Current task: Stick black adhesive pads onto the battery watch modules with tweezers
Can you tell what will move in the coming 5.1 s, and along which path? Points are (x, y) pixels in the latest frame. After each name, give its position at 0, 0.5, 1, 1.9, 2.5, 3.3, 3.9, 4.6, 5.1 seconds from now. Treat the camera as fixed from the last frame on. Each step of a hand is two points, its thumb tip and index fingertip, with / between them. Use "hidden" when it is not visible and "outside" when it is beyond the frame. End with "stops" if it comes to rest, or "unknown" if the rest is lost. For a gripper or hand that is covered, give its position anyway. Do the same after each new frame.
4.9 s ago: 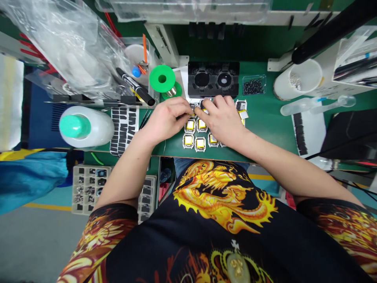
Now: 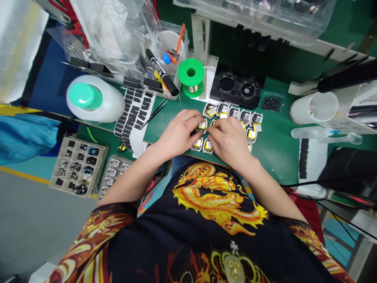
left hand: (202, 131)/(206, 124) (198, 130)/(206, 124) (196, 129)/(202, 128) (201, 129)/(204, 130) (207, 136)/(205, 130) (230, 135)/(227, 132) (230, 136)/(228, 131) (228, 135)/(225, 133) (225, 135)/(225, 131)
right hand: (211, 133)/(207, 133) (222, 131)/(217, 129) (217, 130)/(216, 126) (216, 129)/(215, 127) (211, 152)/(209, 152) (240, 136)/(238, 129) (239, 135)/(239, 131) (234, 133)/(231, 135) (232, 133)/(229, 131)

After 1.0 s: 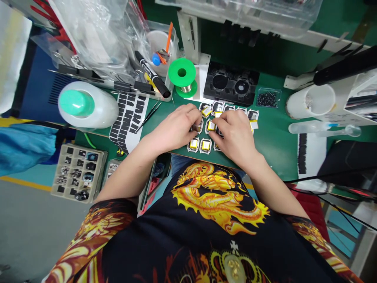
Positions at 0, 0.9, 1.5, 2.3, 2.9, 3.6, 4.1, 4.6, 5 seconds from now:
left hand: (192, 129)/(198, 128) (197, 130)/(200, 131) (203, 136)/(201, 130) (226, 134)/(223, 131) (227, 135)/(225, 130) (225, 134)/(221, 132) (222, 134)/(221, 130) (221, 132)/(223, 129) (222, 134)/(221, 136)
right hand: (213, 130)/(212, 126) (212, 128)/(211, 126) (208, 153)/(206, 152) (236, 135)/(235, 127) (236, 133)/(236, 129) (230, 132)/(228, 134) (228, 132)/(225, 130) (229, 131)/(227, 130) (227, 136)/(225, 139)

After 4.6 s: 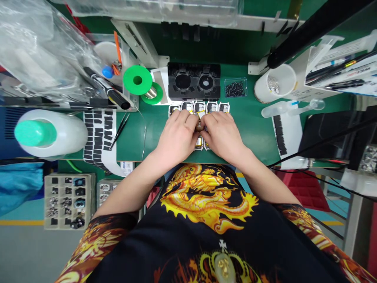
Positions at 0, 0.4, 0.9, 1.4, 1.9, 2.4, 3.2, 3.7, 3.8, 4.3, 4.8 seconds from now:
left hand: (195, 131)/(197, 127) (197, 133)/(197, 134) (203, 139)/(203, 136) (219, 137)/(217, 132) (219, 137)/(214, 136) (219, 137)/(216, 136) (219, 141)/(218, 135) (212, 145)/(212, 136) (204, 148)/(206, 140) (204, 154)/(206, 150) (210, 152)/(210, 149)
right hand: (204, 128)/(202, 127) (200, 134)/(202, 136) (227, 131)/(223, 127) (225, 131)/(221, 125) (225, 130)/(222, 129) (226, 131)/(224, 122) (224, 135)/(220, 134) (225, 118)/(226, 101) (223, 117)/(221, 103) (228, 141)/(223, 140) (223, 147)/(219, 144)

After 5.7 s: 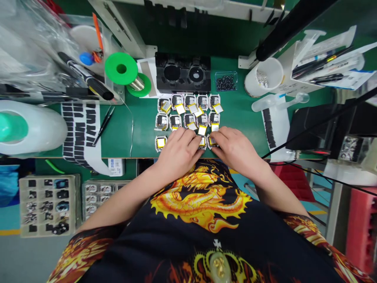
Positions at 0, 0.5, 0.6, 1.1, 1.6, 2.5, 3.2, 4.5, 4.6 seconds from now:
left hand: (202, 148)/(200, 140) (201, 145)/(200, 141) (201, 142)/(200, 143) (200, 146)/(203, 146) (205, 153)/(204, 148) (192, 153)/(195, 149) (175, 149)/(175, 140) (172, 144)/(172, 131) (172, 143)/(172, 132)
right hand: (214, 145)/(211, 140) (215, 144)/(212, 141) (215, 144)/(212, 142) (215, 143)/(213, 145) (210, 152)/(213, 150) (211, 147)/(210, 144) (190, 139)/(189, 134) (186, 140)/(186, 143) (186, 144)/(188, 147)

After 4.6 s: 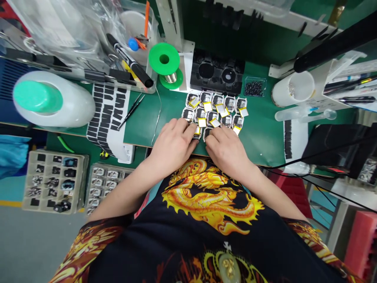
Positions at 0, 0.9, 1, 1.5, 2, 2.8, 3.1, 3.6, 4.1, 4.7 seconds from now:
watch module with battery: hidden hidden hidden hidden (185, 141) (183, 140) (185, 140) (182, 134) (184, 132) hidden
left hand: (194, 139)/(195, 129) (193, 136)/(195, 135) (193, 136)/(194, 139) (195, 137)/(197, 136) (187, 146)/(189, 136) (180, 144)/(183, 137) (181, 145)/(178, 151) (179, 145)/(185, 140) (185, 151)/(187, 143) (187, 119)/(189, 110)
right hand: (208, 143)/(207, 145) (204, 144)/(209, 139) (204, 144)/(209, 140) (204, 144)/(209, 139) (205, 141)/(207, 138) (189, 145)/(190, 136) (189, 143)/(189, 135) (194, 146)/(194, 133) (192, 135)/(191, 123) (191, 136)/(191, 123)

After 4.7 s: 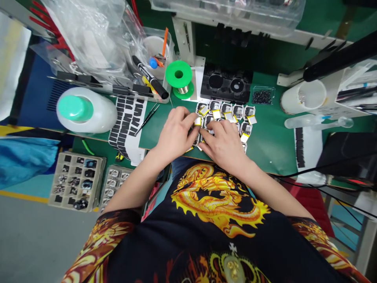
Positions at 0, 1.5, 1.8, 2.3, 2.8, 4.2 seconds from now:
black tweezers: (147, 119) (153, 107) (154, 109) (146, 116) (200, 151) hidden
left hand: (197, 126)/(199, 118) (161, 118)/(163, 118) (152, 119)/(154, 117) (145, 122)/(148, 122) (201, 132)/(197, 134) (205, 129)/(202, 116)
right hand: (201, 142)/(200, 130) (202, 140)/(199, 127) (199, 142)/(197, 130) (202, 143)/(200, 134) (199, 156)/(189, 149) (209, 122)/(197, 118)

